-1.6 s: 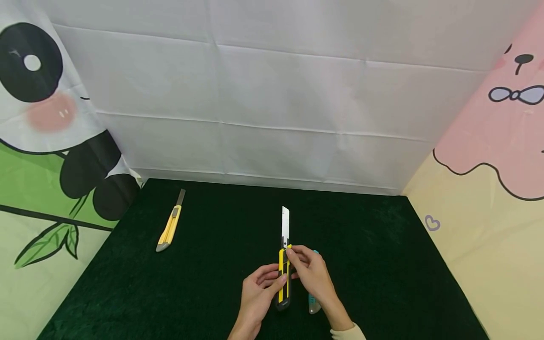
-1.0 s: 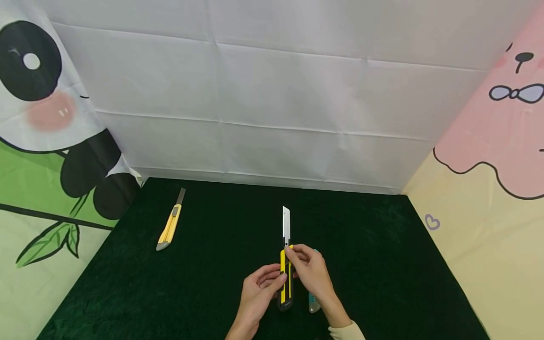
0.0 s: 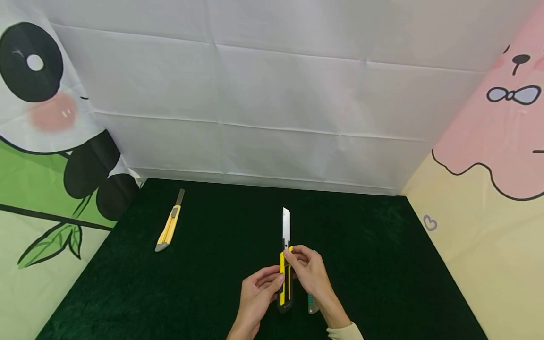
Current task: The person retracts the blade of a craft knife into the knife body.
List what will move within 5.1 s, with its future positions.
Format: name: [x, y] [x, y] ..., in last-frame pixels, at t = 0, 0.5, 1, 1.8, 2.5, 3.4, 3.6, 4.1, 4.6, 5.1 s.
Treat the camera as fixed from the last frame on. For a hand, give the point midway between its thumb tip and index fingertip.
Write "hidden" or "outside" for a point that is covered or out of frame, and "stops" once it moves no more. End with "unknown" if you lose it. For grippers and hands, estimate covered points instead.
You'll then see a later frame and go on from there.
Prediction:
yellow and black craft knife: [286, 274] [286, 274] [288, 268] [285, 266] [285, 264] [284, 261] stops
left hand: [274, 269] [274, 269] [275, 264] [273, 261] [273, 259] [272, 258] stops

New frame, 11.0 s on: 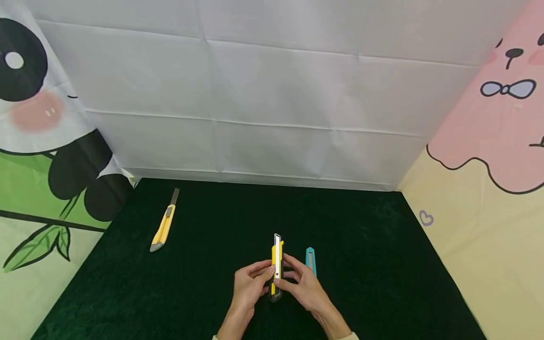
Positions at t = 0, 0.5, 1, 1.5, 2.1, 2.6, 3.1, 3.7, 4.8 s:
left hand: [265, 262] [266, 265] [264, 269] [264, 271] [263, 270] [264, 263] [255, 255] [241, 242] [210, 229]

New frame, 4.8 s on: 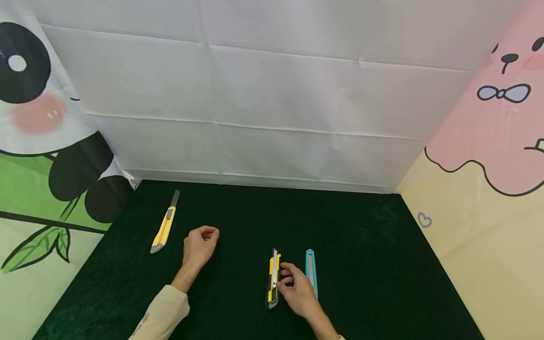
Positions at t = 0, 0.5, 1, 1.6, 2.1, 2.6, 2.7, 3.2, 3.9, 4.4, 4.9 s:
pale yellow and grey craft knife: [165, 228] [165, 228] [165, 228] [165, 228] [165, 228] [171, 226] [171, 226] [181, 225] [191, 224] [196, 226] [201, 226]
left hand: [210, 230] [196, 226] [180, 222] [165, 223] [155, 224] [157, 228] [157, 228] [162, 229] [169, 228] [173, 228] [178, 229]
right hand: [270, 274] [270, 273] [270, 274] [271, 274] [271, 274] [273, 272] [273, 272] [277, 270] [280, 271] [281, 270] [282, 266]

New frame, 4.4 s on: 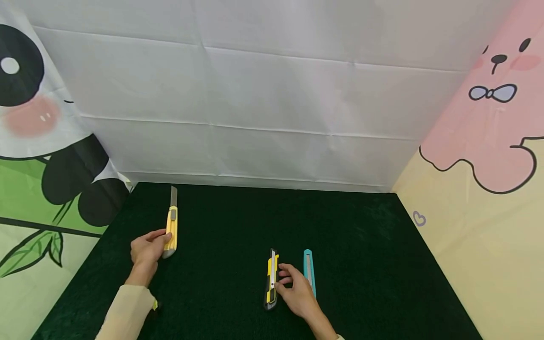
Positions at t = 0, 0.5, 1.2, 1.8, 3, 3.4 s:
pale yellow and grey craft knife: [172, 230] [176, 230] [189, 233] [205, 237] [247, 273] [260, 275]
left hand: [160, 231] [165, 232] [179, 234] [191, 239] [224, 271] [236, 273]
right hand: [268, 274] [270, 270] [268, 260] [265, 253] [268, 265] [269, 263]

